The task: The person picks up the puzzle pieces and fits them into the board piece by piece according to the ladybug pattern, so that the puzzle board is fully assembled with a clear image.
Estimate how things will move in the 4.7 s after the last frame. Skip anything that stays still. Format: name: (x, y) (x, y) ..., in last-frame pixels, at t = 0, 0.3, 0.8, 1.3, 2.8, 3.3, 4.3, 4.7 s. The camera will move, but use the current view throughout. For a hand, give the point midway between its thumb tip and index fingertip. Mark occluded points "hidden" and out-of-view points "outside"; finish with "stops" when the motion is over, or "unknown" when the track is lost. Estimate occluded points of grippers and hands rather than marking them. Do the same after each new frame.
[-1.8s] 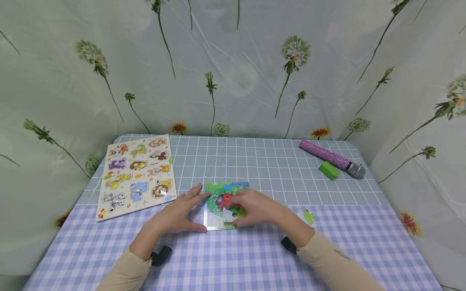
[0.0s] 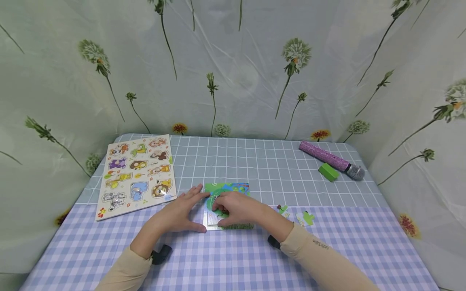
right hand: (213, 220) (213, 221) (213, 222) (214, 220) (243, 209) (273, 214) (278, 219) (278, 219)

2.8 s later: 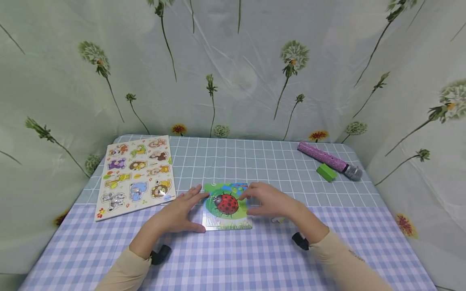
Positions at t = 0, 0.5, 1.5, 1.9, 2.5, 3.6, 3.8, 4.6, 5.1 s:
green jigsaw piece with black marks: (278, 219) (278, 219) (279, 213) (279, 214) (277, 213) (271, 214) (267, 214) (251, 212) (242, 213)
right hand: (242, 209) (272, 213) (277, 218) (276, 219) (270, 218) (270, 218) (266, 217) (251, 215) (242, 217)

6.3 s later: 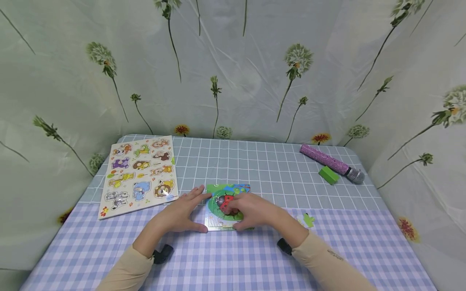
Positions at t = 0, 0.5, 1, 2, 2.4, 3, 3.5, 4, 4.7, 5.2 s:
right hand: (229, 223) (230, 222) (230, 222) (228, 223) (228, 223) (231, 223) (253, 213) (278, 208) (299, 221) (300, 224)

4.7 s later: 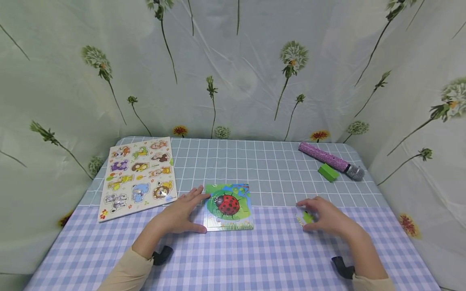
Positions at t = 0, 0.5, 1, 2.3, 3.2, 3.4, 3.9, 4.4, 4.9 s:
lime and white jigsaw piece: (306, 217) (305, 218) (303, 217) (303, 216) (286, 210) (278, 210) (258, 211) (250, 211) (247, 213)
right hand: (298, 219) (298, 222) (296, 222) (299, 220) (286, 211) (278, 211) (258, 212) (250, 213) (248, 215)

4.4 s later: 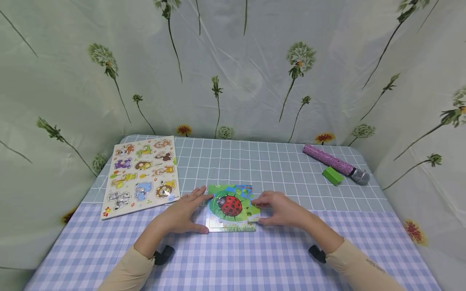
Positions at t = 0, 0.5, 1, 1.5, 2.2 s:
lime and white jigsaw piece: (253, 213) (250, 215) (247, 218) (246, 219) hidden
right hand: (253, 215) (251, 216) (249, 220) (244, 223) unknown

